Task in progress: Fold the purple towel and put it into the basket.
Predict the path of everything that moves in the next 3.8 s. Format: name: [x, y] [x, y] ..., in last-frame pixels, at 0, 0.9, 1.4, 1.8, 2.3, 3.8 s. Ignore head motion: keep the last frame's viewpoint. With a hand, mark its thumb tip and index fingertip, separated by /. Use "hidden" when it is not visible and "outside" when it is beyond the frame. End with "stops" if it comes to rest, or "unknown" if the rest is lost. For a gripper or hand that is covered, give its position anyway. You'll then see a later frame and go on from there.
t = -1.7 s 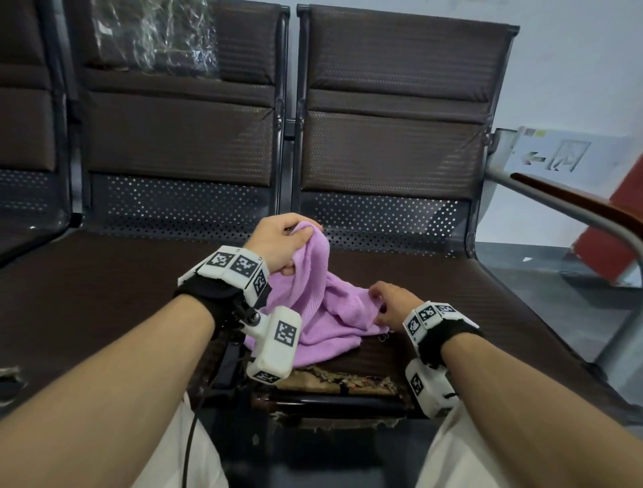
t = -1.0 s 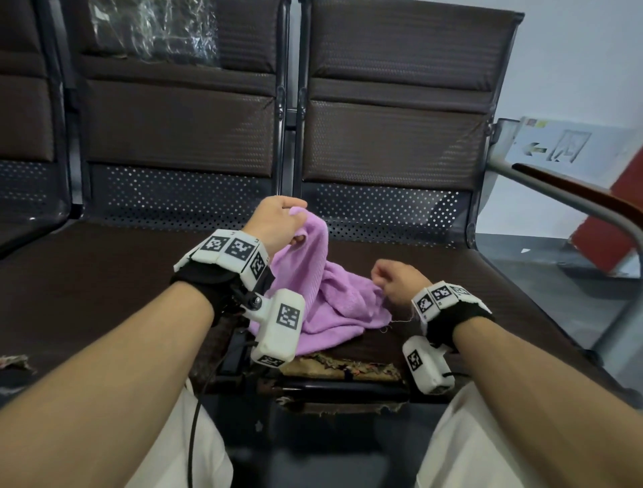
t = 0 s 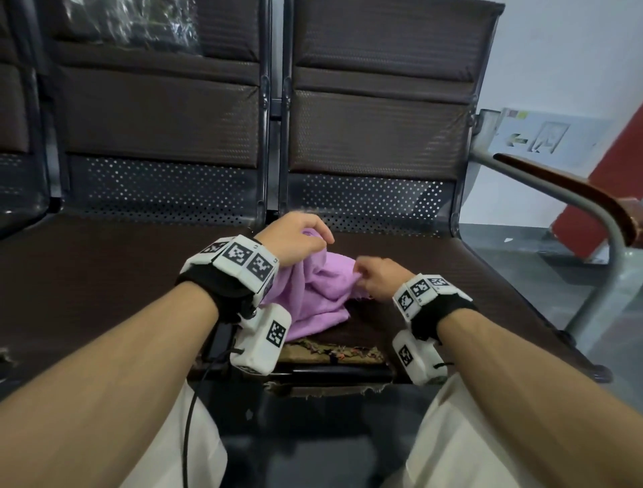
purple towel: [313, 289] [320, 278] [320, 288] [311, 290] [317, 296] [278, 289]
left hand: [323, 242]/[335, 242] [303, 201]/[301, 197] [298, 206]/[306, 192] [301, 213]/[298, 210] [310, 205]/[323, 222] [164, 206]/[166, 196]
right hand: [354, 279]/[357, 277] [362, 218]/[356, 213] [349, 224]/[340, 213] [336, 209]/[334, 219] [316, 219]/[323, 230] [358, 287]/[383, 295]

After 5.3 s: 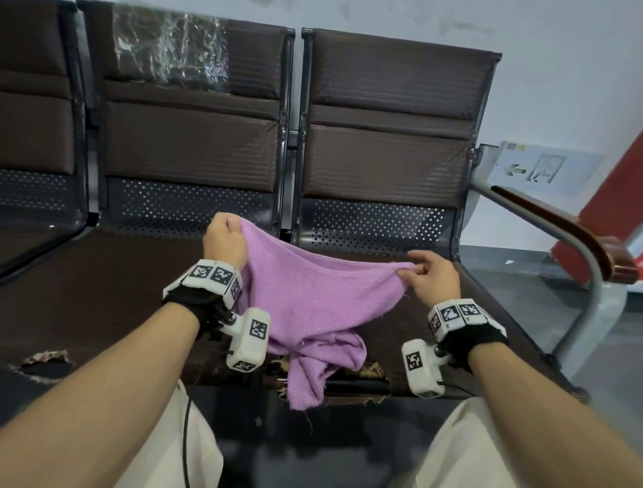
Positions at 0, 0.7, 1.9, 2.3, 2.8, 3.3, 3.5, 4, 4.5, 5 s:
purple towel: [313, 302] [321, 206] [323, 306] [319, 308] [320, 311] [313, 309] [309, 310] [311, 320] [317, 309] [338, 208]
left hand: [226, 219]/[236, 222] [157, 44]/[176, 52] [298, 236]/[309, 233] [313, 250]/[318, 250] [322, 250]/[326, 254] [295, 243]/[308, 247] [277, 240]/[293, 248] [307, 268]/[305, 260] [293, 256]/[285, 255] [306, 114]/[301, 117]
right hand: [399, 271]/[403, 259] [480, 118]/[485, 103] [356, 261]/[350, 255] [329, 260]/[333, 260] [319, 258]/[328, 259] [331, 273]/[335, 287] [340, 288]/[338, 289] [348, 301]/[343, 295] [369, 267]/[353, 267] [391, 126]/[386, 125]

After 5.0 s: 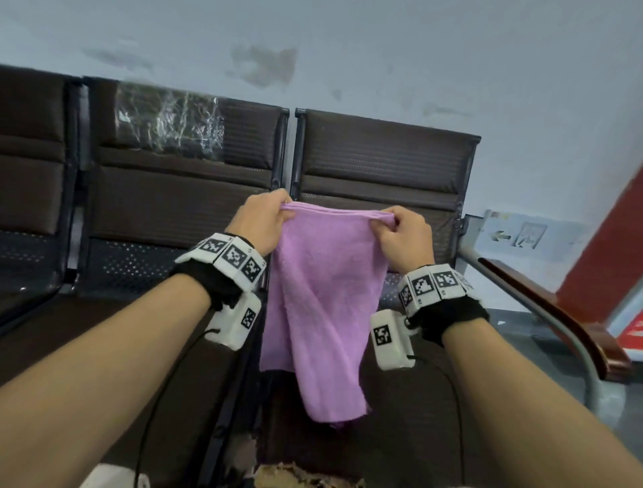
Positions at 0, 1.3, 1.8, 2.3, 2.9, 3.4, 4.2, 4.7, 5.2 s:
purple towel: [323, 302] [325, 412] [316, 417] [324, 405] [317, 395] [312, 404] [482, 417] outside outside
left hand: [293, 209]/[288, 210] [295, 360]/[294, 358] [287, 394]/[293, 372] [288, 423]/[299, 416] [283, 384]/[284, 380] [280, 390]/[279, 386] [444, 414]/[434, 401] outside outside
right hand: [378, 221]/[372, 219] [361, 360]/[361, 362] [364, 455]/[344, 422] [368, 424]/[355, 410] [345, 374]/[353, 362] [335, 374]/[352, 380] [545, 395]/[570, 372] outside outside

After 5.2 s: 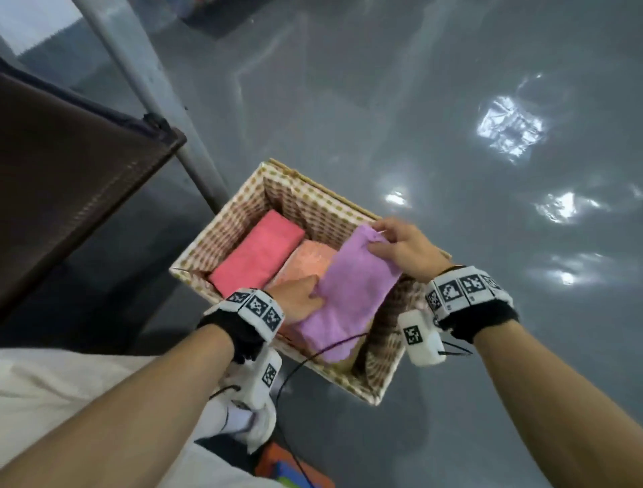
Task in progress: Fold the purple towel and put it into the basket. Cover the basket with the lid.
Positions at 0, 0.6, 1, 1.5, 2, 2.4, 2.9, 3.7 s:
purple towel: [348, 292] [347, 317] [347, 317] [347, 317] [347, 317] [347, 317] [347, 317] hidden
woven wicker basket lid: [337, 196] [337, 196] [337, 196] [301, 120] [348, 200] [363, 156] [363, 96] [298, 254]
left hand: [323, 300]/[320, 297] [274, 239]/[285, 232] [217, 136]/[227, 143] [252, 127]/[252, 137] [288, 163]/[281, 174] [284, 157]/[290, 148] [255, 66]/[280, 91] [226, 234]/[232, 202]
right hand: [366, 247]/[363, 235] [331, 232]/[328, 230] [252, 175]/[262, 182] [376, 185]/[376, 199] [442, 262]/[448, 263] [439, 249]/[436, 255] [530, 212]/[479, 212] [381, 344]/[416, 326]

